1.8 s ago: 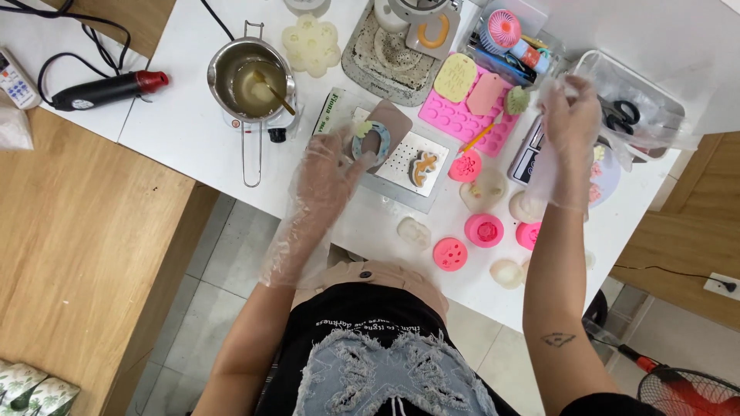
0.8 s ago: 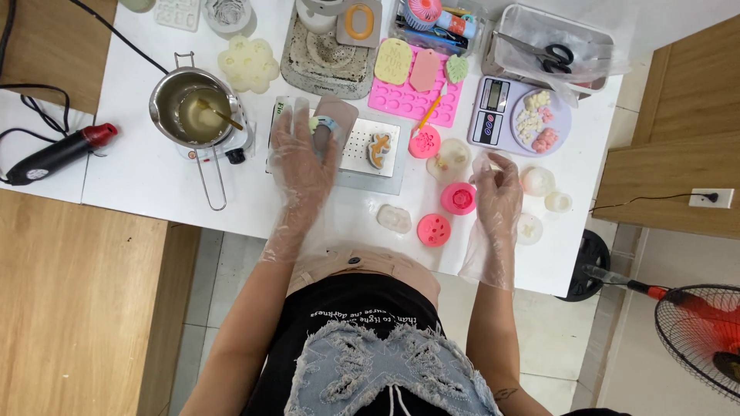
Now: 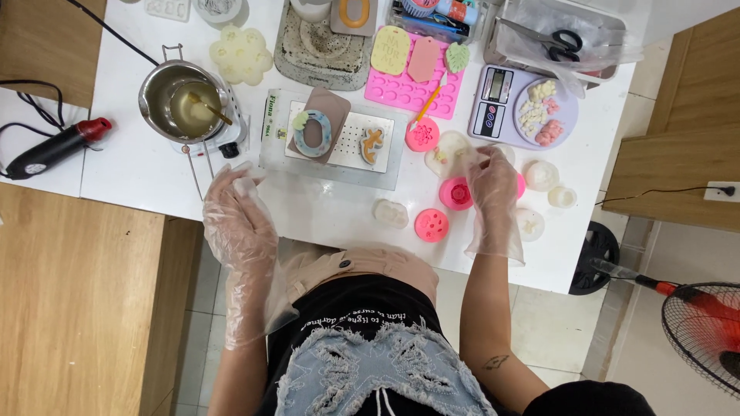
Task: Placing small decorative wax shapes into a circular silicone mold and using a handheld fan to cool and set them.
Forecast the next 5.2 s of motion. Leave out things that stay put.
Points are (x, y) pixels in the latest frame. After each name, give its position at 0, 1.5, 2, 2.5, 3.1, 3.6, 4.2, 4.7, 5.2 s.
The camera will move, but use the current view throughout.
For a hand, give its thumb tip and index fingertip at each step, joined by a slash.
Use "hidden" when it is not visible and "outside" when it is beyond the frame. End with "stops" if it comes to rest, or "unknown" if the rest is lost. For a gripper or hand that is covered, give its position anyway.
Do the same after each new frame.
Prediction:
left hand: (245, 187)/(253, 175) (329, 196)/(356, 201) (307, 175)/(332, 179) (314, 176)/(331, 185) (312, 177)/(326, 184) (306, 168)/(321, 177) stops
right hand: (474, 164)/(482, 151) (389, 196)/(386, 198) (321, 198)/(335, 178) (316, 200)/(326, 176) (308, 197)/(319, 169) (313, 190)/(320, 158) (310, 190)/(315, 164) stops

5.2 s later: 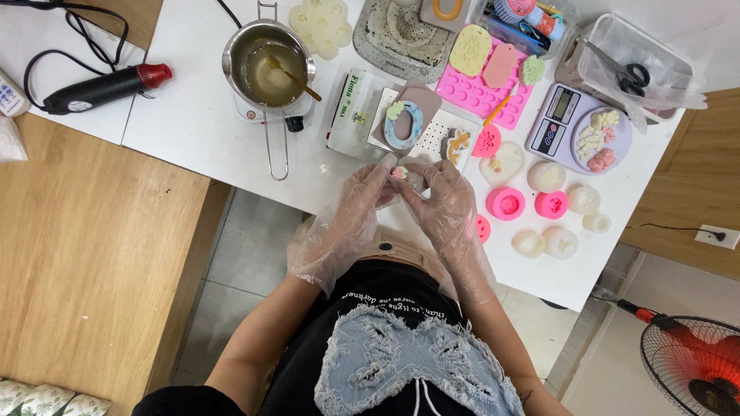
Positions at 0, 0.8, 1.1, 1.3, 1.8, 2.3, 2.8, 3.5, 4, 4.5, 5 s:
steel melting pot with wire handle: (267, 67) (267, 67) (267, 67) (267, 67) (267, 67) (267, 67) (267, 67) (282, 73) (281, 73) (276, 77) (327, 84)
small pink and white wax flower: (399, 173) (425, 121) (421, 121) (421, 120) (418, 119) (418, 119) hidden hidden hidden hidden hidden
left hand: (385, 162)/(393, 173) (379, 169)/(387, 175) (379, 172)/(383, 172) (378, 170)/(382, 171) (469, 229)/(453, 204) (519, 271)/(507, 254) (243, 175)/(245, 182) (303, 156)/(301, 154) (297, 145)/(308, 156) (293, 133)/(293, 161) (344, 169)/(341, 197)
right hand: (395, 184)/(407, 165) (423, 132)/(433, 116) (415, 132)/(433, 117) (420, 135)/(436, 115) (500, 119)/(528, 101) (554, 126)/(491, 105) (420, 125)/(434, 106) (432, 123)/(437, 120) (445, 120)/(444, 107) (453, 122)/(456, 99) (379, 165)/(412, 120)

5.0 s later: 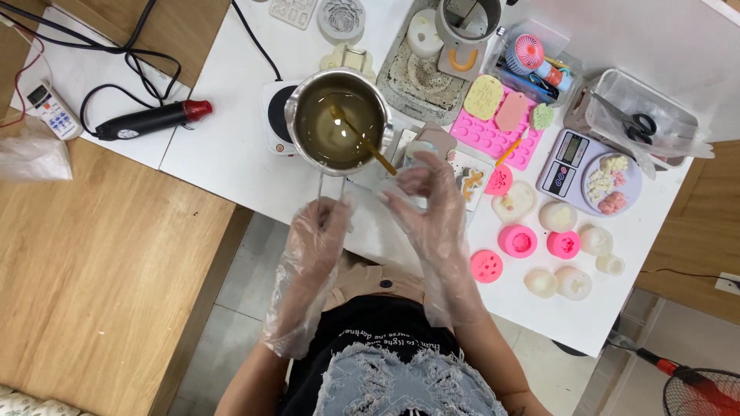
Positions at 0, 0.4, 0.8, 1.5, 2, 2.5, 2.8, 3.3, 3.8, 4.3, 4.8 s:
steel melting pot with wire handle: (338, 121) (381, 144) (381, 145) (372, 145) (355, 143) (355, 144) (354, 143) (352, 143) (348, 144) (345, 143) (341, 142)
small gold spoon: (365, 142) (404, 147) (414, 172) (439, 166) (468, 167) (467, 165) (467, 164) (469, 162) (473, 162) (471, 160) (455, 160)
left hand: (349, 197)/(345, 223) (378, 223)/(373, 249) (377, 228)/(370, 249) (370, 216)/(365, 241) (357, 209)/(352, 233) (359, 209)/(353, 233) (358, 208)/(353, 230) (357, 208)/(352, 235) (353, 209)/(349, 233) stops
right hand: (381, 195)/(412, 156) (446, 166)/(435, 161) (476, 173)/(451, 177) (500, 165)/(474, 168) (523, 172)/(498, 175) (521, 169)/(499, 170) (522, 167)/(498, 169) (525, 166)/(500, 168) (528, 165)/(504, 170) (527, 164)/(503, 167) (497, 175)/(486, 183)

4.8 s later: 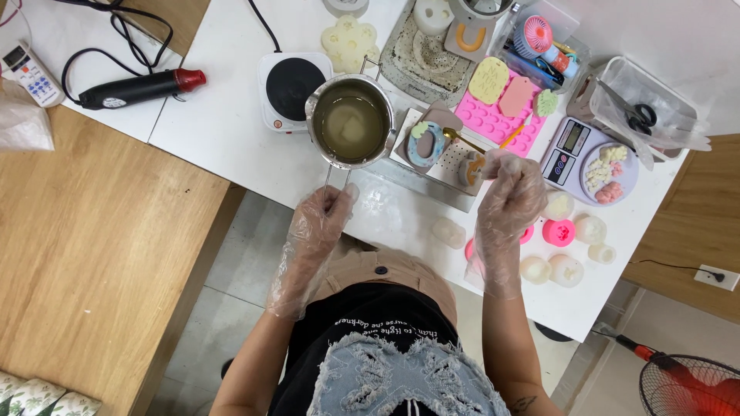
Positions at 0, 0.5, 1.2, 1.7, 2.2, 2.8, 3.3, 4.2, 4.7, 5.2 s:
steel melting pot with wire handle: (349, 120) (332, 111) (288, 93) stops
small gold spoon: (468, 143) (345, 130) (302, 106) stops
left hand: (354, 188)/(348, 215) (343, 181)/(341, 204) (299, 155)/(298, 177) (296, 149)/(296, 169) (301, 154)/(294, 150) (263, 151)/(227, 142) (262, 149)/(223, 135) (521, 297)/(481, 276) (524, 288)/(516, 281) (421, 230)/(410, 223)
right hand: (511, 161)/(498, 170) (378, 151)/(376, 138) (455, 153)/(465, 137) (456, 155)/(463, 141) (464, 149)/(471, 138) (451, 151)/(458, 138) (445, 146)/(447, 136) (550, 128)/(563, 117) (549, 153)/(559, 143) (438, 154)/(462, 131)

